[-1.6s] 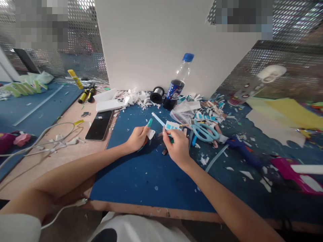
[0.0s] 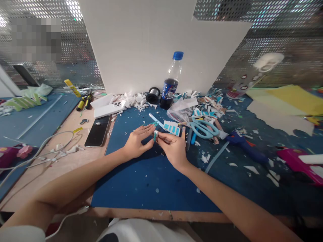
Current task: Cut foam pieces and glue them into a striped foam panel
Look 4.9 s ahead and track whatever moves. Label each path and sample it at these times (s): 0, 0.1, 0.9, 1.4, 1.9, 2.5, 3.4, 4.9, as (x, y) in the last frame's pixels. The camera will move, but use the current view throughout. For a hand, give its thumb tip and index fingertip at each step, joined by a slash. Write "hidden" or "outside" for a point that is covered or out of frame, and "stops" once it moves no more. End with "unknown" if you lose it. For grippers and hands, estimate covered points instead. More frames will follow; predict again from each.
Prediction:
left hand: (153, 139)/(158, 129) (153, 139)/(158, 129) (152, 138)/(157, 130) (153, 140)/(158, 130) (151, 137)/(156, 131) (151, 134)/(149, 139) (150, 134)/(148, 140) (150, 136)/(149, 143)
right hand: (156, 137)/(153, 132) (157, 137)/(154, 132) (156, 137)/(153, 133) (156, 138)/(153, 134) (155, 138)/(153, 134) (152, 142)/(150, 139) (150, 142)/(150, 138) (152, 144)/(149, 136)

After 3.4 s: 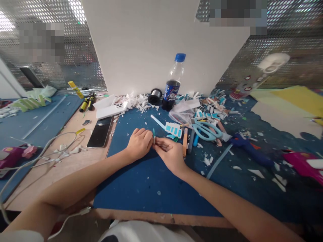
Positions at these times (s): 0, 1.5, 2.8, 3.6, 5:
left hand: (152, 135)/(150, 142) (152, 138)/(151, 145) (142, 129)/(139, 136) (150, 130)/(145, 139) (145, 126)/(142, 133)
right hand: (152, 144)/(152, 140) (154, 146)/(151, 137) (155, 139)/(155, 132) (151, 147)/(153, 127) (165, 136)/(157, 135)

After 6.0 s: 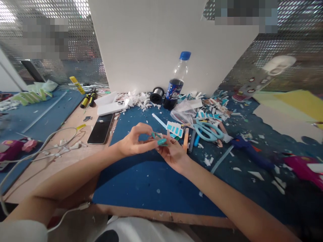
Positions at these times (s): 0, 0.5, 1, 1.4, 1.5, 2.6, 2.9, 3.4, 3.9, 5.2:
left hand: (155, 144)/(153, 134) (157, 139)/(158, 137) (161, 142)/(155, 136) (159, 138)/(153, 140) (158, 139)/(153, 140) (142, 119)/(143, 121) (158, 136)/(150, 139) (158, 139)/(156, 139) (156, 137)/(151, 139) (138, 120)/(140, 126)
right hand: (164, 135)/(157, 136) (164, 135)/(160, 137) (163, 136)/(158, 139) (160, 136)/(160, 141) (159, 136)/(160, 141) (165, 130)/(162, 135) (163, 135)/(163, 140) (163, 134)/(162, 142) (160, 136)/(157, 139) (165, 131)/(159, 133)

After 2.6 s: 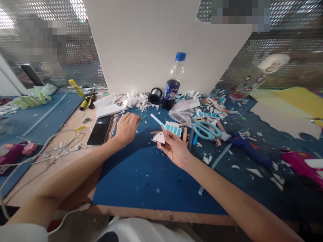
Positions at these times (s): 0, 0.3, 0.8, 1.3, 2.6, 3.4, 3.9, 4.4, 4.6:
left hand: (140, 119)/(141, 121) (156, 136)/(149, 138) (156, 138)/(154, 139) (154, 137)/(149, 139) (136, 120)/(138, 126) (155, 140)/(163, 126) (158, 140)/(164, 130) (156, 144)/(162, 123) (156, 146)/(163, 124)
right hand: (163, 130)/(160, 135) (160, 134)/(161, 140) (161, 134)/(160, 142) (157, 136)/(155, 138) (162, 131)/(157, 133) (161, 132)/(156, 132) (157, 139)/(164, 131) (159, 139)/(165, 129) (163, 133)/(166, 130)

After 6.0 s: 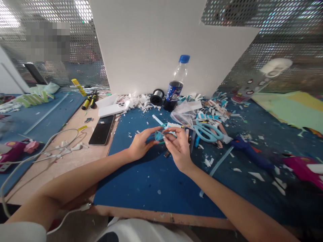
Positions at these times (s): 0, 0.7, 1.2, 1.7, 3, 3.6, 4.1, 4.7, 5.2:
small triangular blue-and-white foam piece: (159, 136) (147, 124) (150, 130) (151, 128) (146, 131) (143, 134) (143, 134) (142, 135) (142, 141)
white foam panel with blue stripes: (175, 127) (175, 127) (175, 127) (175, 127) (173, 129) (171, 130) (172, 122) (169, 122) (177, 120)
left hand: (159, 141)/(161, 128) (148, 127)/(148, 119) (148, 133)/(154, 121) (143, 127)/(141, 116) (147, 134)/(147, 125) (140, 115)/(140, 109) (156, 143)/(152, 138) (150, 139)/(144, 130) (143, 132)/(140, 133)
right hand: (166, 138)/(169, 132) (170, 134)/(175, 131) (166, 138)/(165, 138) (161, 143)/(153, 141) (178, 131)/(176, 130) (170, 135)/(171, 124) (176, 126)/(172, 119) (175, 128)/(170, 117) (177, 127)/(176, 114)

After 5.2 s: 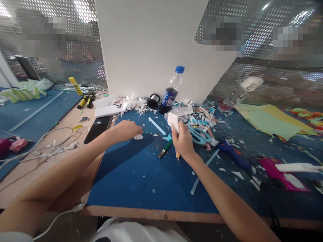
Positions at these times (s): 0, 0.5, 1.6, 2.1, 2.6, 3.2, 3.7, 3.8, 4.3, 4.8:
white foam panel with blue stripes: (173, 122) (153, 137) (164, 128) stops
left hand: (140, 133)/(137, 134) (144, 139)/(137, 137) (143, 138)/(138, 122) (141, 125)/(135, 112) (130, 121)/(130, 114) (128, 119)/(131, 112) (125, 122)/(135, 114) (127, 124)/(137, 114) (129, 123)/(138, 113) (131, 124)/(139, 113)
right hand: (172, 129)/(171, 117) (158, 144)/(150, 133) (165, 135)/(163, 124) (164, 135)/(162, 128) stops

